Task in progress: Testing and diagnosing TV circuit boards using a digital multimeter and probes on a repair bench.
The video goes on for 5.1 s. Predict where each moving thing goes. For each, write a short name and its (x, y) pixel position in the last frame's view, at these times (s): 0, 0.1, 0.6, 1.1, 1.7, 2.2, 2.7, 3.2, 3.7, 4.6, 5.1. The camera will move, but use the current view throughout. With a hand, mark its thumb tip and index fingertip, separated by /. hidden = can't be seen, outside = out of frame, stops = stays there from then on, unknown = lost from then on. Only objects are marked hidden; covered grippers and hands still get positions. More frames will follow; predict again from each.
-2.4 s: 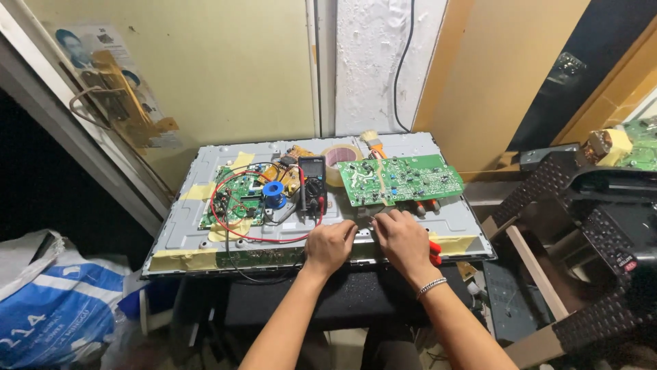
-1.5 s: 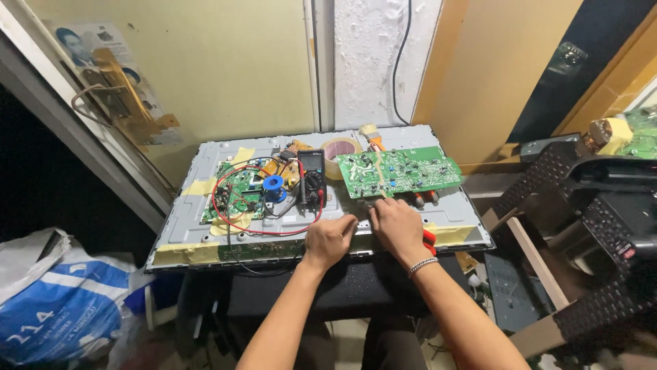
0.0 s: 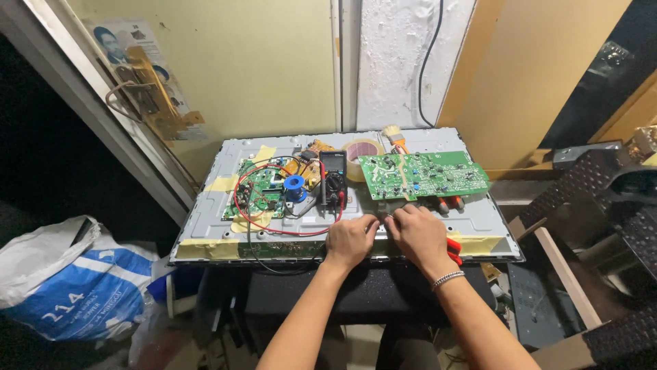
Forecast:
red utility knife: (452, 248) (453, 249) (452, 247) (455, 248) (454, 241) (456, 246) (457, 246) (456, 244) (420, 280) stops
left hand: (378, 225)/(377, 224) (378, 226)/(377, 224) (375, 224)/(373, 225) (378, 223)/(378, 223) (377, 221)/(375, 220) (380, 225)/(380, 223) (381, 225)/(380, 224) (378, 222)/(377, 224) (385, 249)/(387, 249) (385, 242)/(385, 241) (388, 253)/(394, 253)
right hand: (390, 221)/(398, 222) (390, 220)/(398, 222) (392, 216)/(401, 218) (392, 217)/(401, 221) (387, 216)/(397, 215) (393, 214)/(402, 217) (394, 217)/(403, 221) (396, 214)/(405, 218) (391, 234)/(398, 243) (402, 236)/(401, 238) (392, 239)/(395, 243)

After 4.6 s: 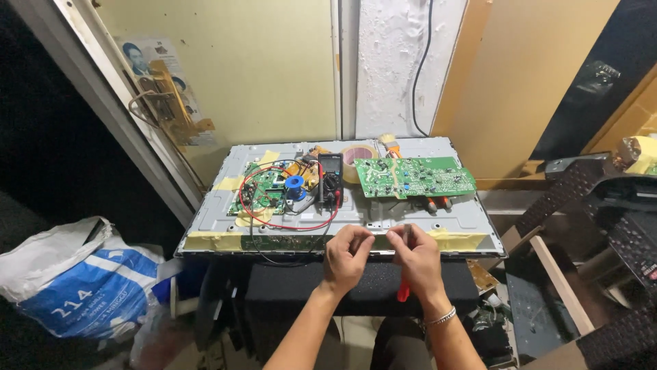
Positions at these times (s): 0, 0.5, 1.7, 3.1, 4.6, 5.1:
red utility knife: (404, 277) (403, 280) (410, 281) (439, 240) (437, 249) (435, 247)
left hand: (372, 239)/(373, 238) (374, 249)/(380, 249) (381, 248)/(378, 251) (369, 224)/(366, 228) stops
right hand: (389, 234)/(388, 236) (379, 237)/(382, 241) (383, 238)/(386, 243) (385, 218)/(385, 219) stops

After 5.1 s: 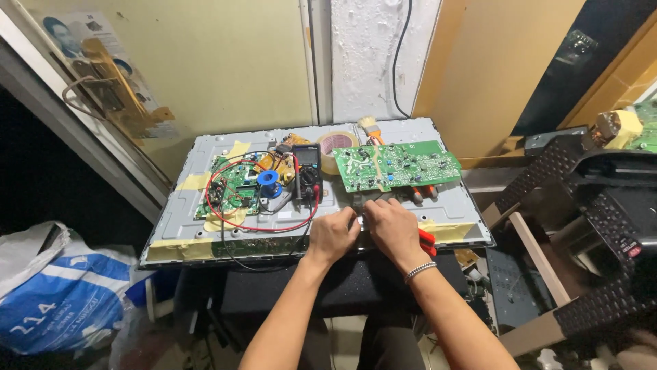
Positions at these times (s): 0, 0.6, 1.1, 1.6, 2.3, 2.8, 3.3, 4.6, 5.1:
red utility knife: (425, 239) (424, 242) (431, 246) (406, 261) hidden hidden hidden (334, 202) (334, 202)
left hand: (356, 220)/(351, 220) (357, 225)/(351, 226) (342, 221)/(343, 219) (317, 228)/(317, 223) (301, 244)/(302, 238) (285, 258)/(283, 242) (289, 267)/(289, 250) (291, 270)/(292, 256) (286, 269)/(287, 256)
right hand: (369, 213)/(372, 216) (370, 213)/(371, 216) (376, 211)/(374, 207) (415, 236)/(421, 227) (345, 221)/(343, 218) (324, 186)/(325, 184) (315, 186)/(317, 182) (385, 326)/(369, 301) unknown

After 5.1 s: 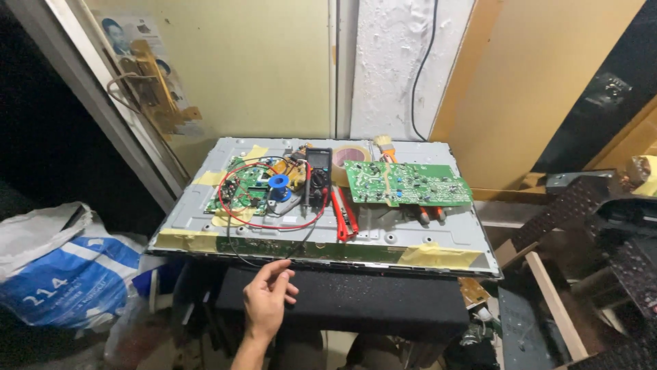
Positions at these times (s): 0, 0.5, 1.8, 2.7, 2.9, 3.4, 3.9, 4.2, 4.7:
red-lead multimeter probe: (308, 186) (308, 186) (287, 207) (170, 191) (118, 185) outside outside (207, 282) (320, 240)
gray multimeter probe with black lead: (288, 206) (288, 206) hidden hidden (272, 204) (342, 186) (474, 219) (405, 250) hidden
left hand: (285, 274)/(289, 261) (290, 286)/(297, 278) (276, 212)/(282, 203) (153, 174)/(168, 164) (99, 196)/(100, 173) outside outside (167, 303)/(167, 280) (317, 264)/(328, 257)

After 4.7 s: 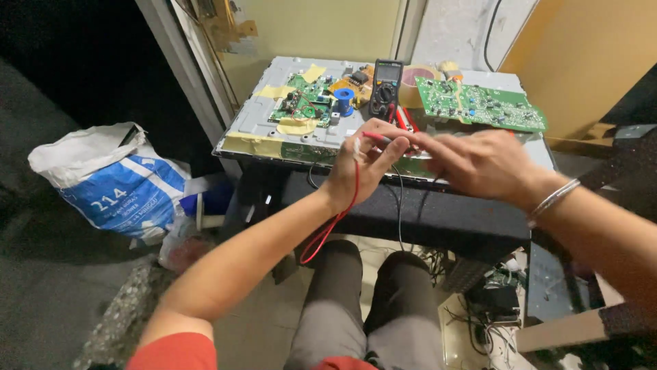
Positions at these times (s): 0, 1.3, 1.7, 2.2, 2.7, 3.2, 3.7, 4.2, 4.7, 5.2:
red-lead multimeter probe: (388, 141) (360, 116) (359, 117) (356, 122) (358, 118) (359, 118) (357, 119) (355, 121) (351, 119) (348, 122)
gray multimeter probe with black lead: hidden (501, 98) (484, 102) (459, 115) (471, 108) (456, 113) (450, 118) (448, 116) (461, 111) (462, 110)
left hand: (405, 138)/(414, 135) (371, 113)/(374, 104) (368, 116)/(370, 108) (367, 118)/(370, 111) (367, 115)/(369, 108) (367, 115)/(370, 109) (367, 116)/(369, 111) (366, 115)/(368, 110) (361, 111)/(366, 102) (359, 113)/(364, 105)
right hand: (435, 150)/(425, 132) (487, 85)/(487, 78) (461, 95)/(459, 86) (443, 104)/(440, 95) (455, 100)/(448, 88) (434, 109)/(434, 95) (429, 109)/(426, 97) (430, 109)/(428, 95) (446, 102)/(447, 90) (448, 101)/(449, 91)

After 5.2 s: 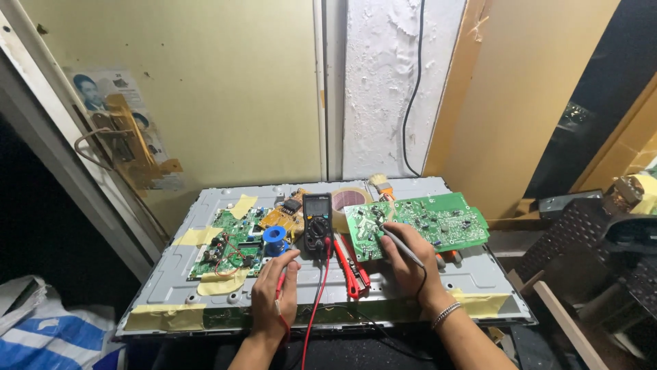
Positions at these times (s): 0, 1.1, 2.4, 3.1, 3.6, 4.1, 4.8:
red-lead multimeter probe: (282, 277) (279, 267) (371, 207) (373, 209) (372, 211) (373, 211) (370, 206)
gray multimeter probe with black lead: (401, 246) (416, 235) (415, 238) (416, 237) (418, 235) (406, 229) (417, 207)
left hand: (293, 265)/(297, 252) (288, 263)/(289, 252) (381, 205)/(378, 205) (385, 207)/(382, 205) (385, 209)/(383, 205) (382, 208)/(381, 205) (377, 206)/(377, 202)
right hand: (386, 239)/(383, 227) (401, 227)/(400, 225) (400, 227)/(396, 223) (400, 227)/(398, 223) (403, 225)/(404, 217) (391, 221)/(393, 211) (398, 201)/(395, 203)

